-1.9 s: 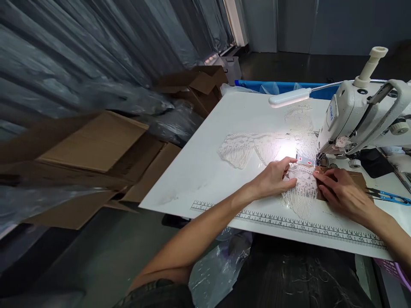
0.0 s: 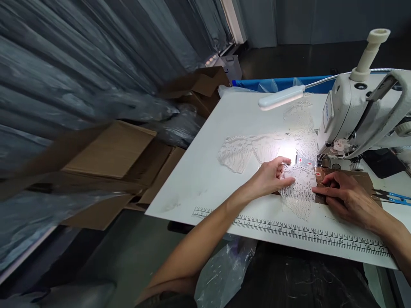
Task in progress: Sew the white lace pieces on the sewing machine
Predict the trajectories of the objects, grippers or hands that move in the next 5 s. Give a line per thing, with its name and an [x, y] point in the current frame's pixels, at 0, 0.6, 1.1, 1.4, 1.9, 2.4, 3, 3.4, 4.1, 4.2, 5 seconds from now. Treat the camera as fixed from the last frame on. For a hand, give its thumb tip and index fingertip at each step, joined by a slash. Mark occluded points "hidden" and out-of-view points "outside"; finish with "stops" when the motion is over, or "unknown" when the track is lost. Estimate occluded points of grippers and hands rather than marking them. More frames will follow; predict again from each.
white lace piece: [299, 190] [305, 194] [306, 189] [307, 187] [308, 186] [309, 186] [311, 186] [312, 180] [306, 169] [307, 169] [309, 173]
left hand: [293, 181]/[292, 165] [309, 185]/[310, 179] [313, 182]/[313, 171] [313, 177]/[314, 167] [315, 177]/[315, 166] [314, 175]/[314, 167] [314, 179]/[311, 176] [314, 173]/[312, 168] [304, 153]/[306, 146] [303, 153]/[306, 147] [316, 182]/[312, 178]
right hand: [323, 193]/[311, 192] [325, 193]/[311, 192] [325, 190]/[312, 186] [327, 187]/[313, 182] [327, 186]/[314, 179] [327, 185]/[314, 179] [328, 184]/[316, 178] [328, 180]/[316, 171] [330, 181]/[319, 170] [334, 179]/[323, 168] [321, 182]/[318, 184]

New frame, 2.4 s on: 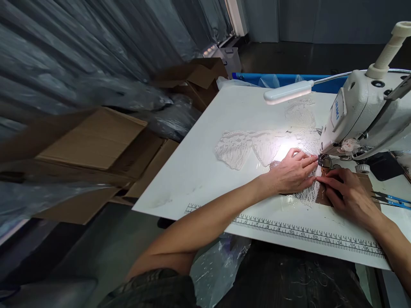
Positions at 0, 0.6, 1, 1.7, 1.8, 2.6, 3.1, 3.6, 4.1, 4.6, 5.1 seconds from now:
white lace piece: [310, 186] [311, 186] [313, 180] [307, 169] [308, 169] [311, 173] [312, 176] [313, 173] [313, 172] [312, 169] [312, 163]
left hand: [316, 175]/[315, 167] [316, 179]/[311, 176] [315, 174]/[313, 168] [306, 152]/[308, 145] [306, 153]/[308, 147] [318, 182]/[314, 178] [316, 178]/[313, 182] [315, 184]/[311, 186] [314, 183]/[310, 186] [309, 196]/[307, 189] [307, 193]/[310, 186]
right hand: [328, 186]/[315, 179] [330, 185]/[317, 178] [329, 181]/[317, 171] [331, 182]/[320, 170] [335, 180]/[324, 169] [323, 182]/[319, 184] [325, 191]/[312, 185] [333, 185]/[321, 182] [330, 179]/[319, 173] [329, 182]/[317, 177] [328, 178]/[317, 172]

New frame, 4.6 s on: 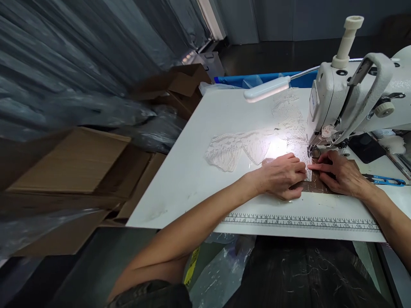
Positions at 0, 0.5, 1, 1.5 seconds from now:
white lace piece: [302, 161] [301, 156] [299, 150] [297, 148]
left hand: [301, 186]/[300, 181] [299, 184]/[302, 177] [301, 180]/[303, 170] [303, 177]/[304, 163]

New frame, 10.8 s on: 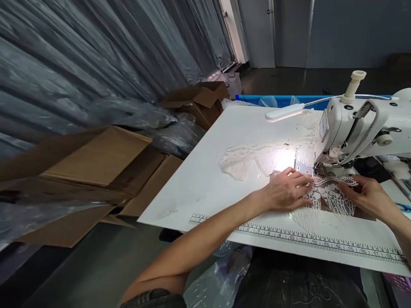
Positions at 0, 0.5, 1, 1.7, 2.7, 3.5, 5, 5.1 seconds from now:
white lace piece: [324, 195] [318, 192] [311, 195] [303, 196] [301, 197] [299, 195] [305, 193] [305, 193]
left hand: [313, 198]/[311, 188] [313, 171]/[310, 163] [313, 169]/[306, 180] [303, 188]/[300, 174] [301, 188]/[295, 173] [295, 185]/[295, 174] [310, 184]/[311, 174] [309, 183]/[311, 174]

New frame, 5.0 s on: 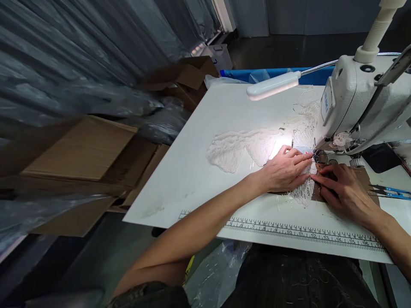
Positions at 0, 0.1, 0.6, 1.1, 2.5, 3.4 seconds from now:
white lace piece: [303, 185] [303, 185] [304, 185] [306, 183] [309, 169] [307, 172]
left hand: [309, 175]/[310, 163] [309, 174]/[310, 163] [308, 173]/[310, 164] [310, 177]/[306, 175] [309, 182]/[304, 180] [310, 180]/[308, 178]
right hand: [323, 185]/[310, 177] [323, 184]/[310, 177] [323, 182]/[309, 176] [324, 183]/[311, 177] [335, 172]/[325, 163] [318, 180]/[314, 182]

